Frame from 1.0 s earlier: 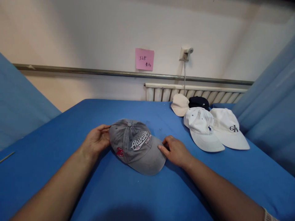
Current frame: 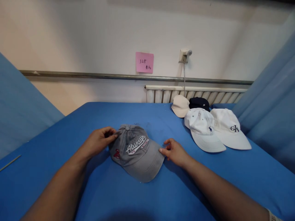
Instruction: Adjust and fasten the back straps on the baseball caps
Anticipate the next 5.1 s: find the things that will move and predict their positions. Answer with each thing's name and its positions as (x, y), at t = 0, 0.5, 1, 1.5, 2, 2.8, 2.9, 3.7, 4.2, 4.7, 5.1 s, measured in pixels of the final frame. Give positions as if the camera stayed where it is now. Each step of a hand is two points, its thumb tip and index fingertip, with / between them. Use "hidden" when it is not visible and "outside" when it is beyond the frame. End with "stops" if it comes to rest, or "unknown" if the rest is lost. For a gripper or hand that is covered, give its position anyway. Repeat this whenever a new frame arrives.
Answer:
gray Always baseball cap: (136, 152) (132, 150) (133, 150) (135, 150) (134, 144) (157, 123) (162, 120) (169, 117) stops
left hand: (119, 136)/(117, 137) (113, 127)/(112, 127) (127, 129)/(125, 129) (129, 130)/(126, 131) (127, 120)/(129, 117) (158, 101)/(157, 102) (163, 99)/(162, 99) (173, 97)/(172, 98) (172, 100)/(171, 102) (162, 121)/(163, 120) (165, 139)/(169, 135)
right hand: (160, 150)/(163, 145) (157, 152)/(159, 148) (156, 152)/(158, 150) (157, 152)/(158, 149) (156, 150)/(158, 146) (170, 139)/(171, 140) (174, 137)/(174, 138) (180, 132)/(180, 133) (178, 132)/(178, 131) (177, 133)/(176, 131) (174, 135)/(173, 133)

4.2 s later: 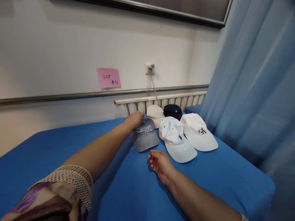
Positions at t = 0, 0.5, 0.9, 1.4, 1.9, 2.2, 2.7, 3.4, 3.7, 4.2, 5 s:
gray Always baseball cap: (146, 134) (145, 135) (145, 135) (145, 135) (145, 135) (145, 135) (145, 135) (145, 135) (145, 135) (145, 135) (125, 143)
left hand: (143, 117)/(143, 118) (134, 144)/(136, 140) (139, 165)/(144, 158) (127, 181)/(133, 178) (123, 184)/(130, 180) (110, 167)/(109, 147) (83, 138)/(44, 118) (91, 135)/(63, 119) (94, 137)/(70, 120) (112, 175)/(116, 170) (100, 162)/(96, 152)
right hand: (151, 154)/(152, 151) (150, 156)/(150, 152) (147, 159)/(147, 156) (141, 175)/(140, 171) (139, 174)/(139, 170) (148, 154)/(154, 135) (142, 131)/(156, 104) (146, 127)/(154, 107) (147, 127)/(155, 108) (150, 157)/(143, 143) (142, 145)/(142, 141)

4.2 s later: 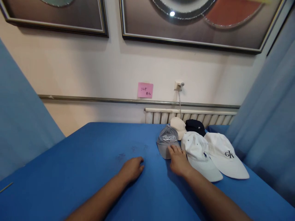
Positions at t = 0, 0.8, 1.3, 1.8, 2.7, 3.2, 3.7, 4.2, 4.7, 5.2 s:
gray Always baseball cap: (168, 141) (152, 144) (155, 157) (153, 155) (159, 154) stops
left hand: (143, 166)/(145, 163) (138, 152)/(133, 144) (136, 152)/(135, 147) (140, 160)/(140, 151) (148, 164)/(150, 162) (147, 169)/(148, 168) (147, 168)/(152, 165) (147, 162)/(149, 162) (145, 163)/(145, 166) (143, 161)/(145, 164)
right hand: (174, 162)/(168, 147) (171, 148)/(169, 145) (173, 154)/(172, 153) (166, 162)/(162, 153) (151, 165)/(149, 162) (150, 169)/(148, 166) (150, 167)/(150, 166) (151, 165)/(150, 165) (151, 167)/(150, 167) (150, 168)/(150, 168)

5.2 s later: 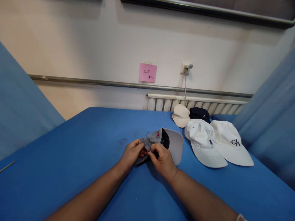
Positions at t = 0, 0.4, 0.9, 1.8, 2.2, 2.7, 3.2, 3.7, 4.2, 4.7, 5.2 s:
gray Always baseball cap: (160, 140) (159, 141) (154, 144) (159, 128) (136, 127) (115, 125) (93, 124) (92, 131) stops
white polo-logo baseball cap: (204, 142) (204, 142) (204, 142) (204, 142) (204, 142) (204, 142) (203, 135) (161, 133) (163, 137) stops
left hand: (144, 145)/(145, 148) (148, 150)/(150, 143) (127, 138)/(127, 130) (148, 144)/(153, 139) (121, 128)/(122, 126) unknown
right hand: (151, 152)/(151, 152) (150, 152)/(151, 150) (160, 143)/(163, 136) (158, 151)/(149, 145) (152, 158)/(146, 149) (155, 157)/(150, 149) (195, 138)/(195, 134) (176, 139)/(171, 138) (174, 144)/(168, 139) (157, 155)/(156, 152) (156, 160)/(158, 159)

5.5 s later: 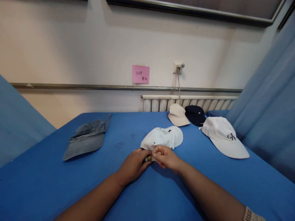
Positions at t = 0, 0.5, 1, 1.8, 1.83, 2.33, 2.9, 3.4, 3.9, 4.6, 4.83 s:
white polo-logo baseball cap: (161, 139) (161, 140) (159, 139) (159, 140) (160, 140) (161, 141) (158, 141) (160, 140) (157, 143) (150, 131) (140, 140)
left hand: (151, 162)/(151, 161) (153, 166)/(151, 160) (148, 159)/(152, 155) (144, 160)/(149, 146) (144, 159)/(150, 146) (145, 158)/(150, 147) (146, 157)/(150, 151) (143, 155)/(147, 149) (120, 140)/(111, 131) (137, 142)/(137, 142) (129, 135)/(136, 132)
right hand: (152, 156)/(154, 157) (148, 157)/(150, 157) (152, 153)/(154, 152) (150, 166)/(143, 158) (151, 164)/(144, 158) (151, 161)/(148, 159) (158, 156)/(154, 150) (155, 158)/(153, 156) (175, 136)/(177, 132) (168, 140)/(167, 135) (157, 150)/(154, 146)

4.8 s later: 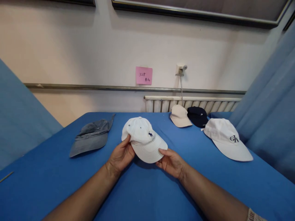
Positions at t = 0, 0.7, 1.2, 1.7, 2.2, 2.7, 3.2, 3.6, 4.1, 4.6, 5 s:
white polo-logo baseball cap: (143, 139) (137, 122) (87, 135) (90, 134) stops
beige baseball cap: (180, 116) (180, 116) (180, 116) (180, 116) (180, 114) (160, 138) (167, 138) (170, 139) stops
left hand: (132, 134)/(139, 132) (127, 134)/(128, 131) (73, 151)/(70, 149) unknown
right hand: (159, 150)/(156, 145) (159, 149)/(158, 148) (156, 153)/(155, 152) (169, 138)/(171, 134) (182, 121)/(185, 121) (183, 138)/(183, 135) (161, 158)/(157, 149) (164, 156)/(161, 152) (161, 157)/(159, 156) (164, 160)/(159, 154) (162, 158)/(158, 152)

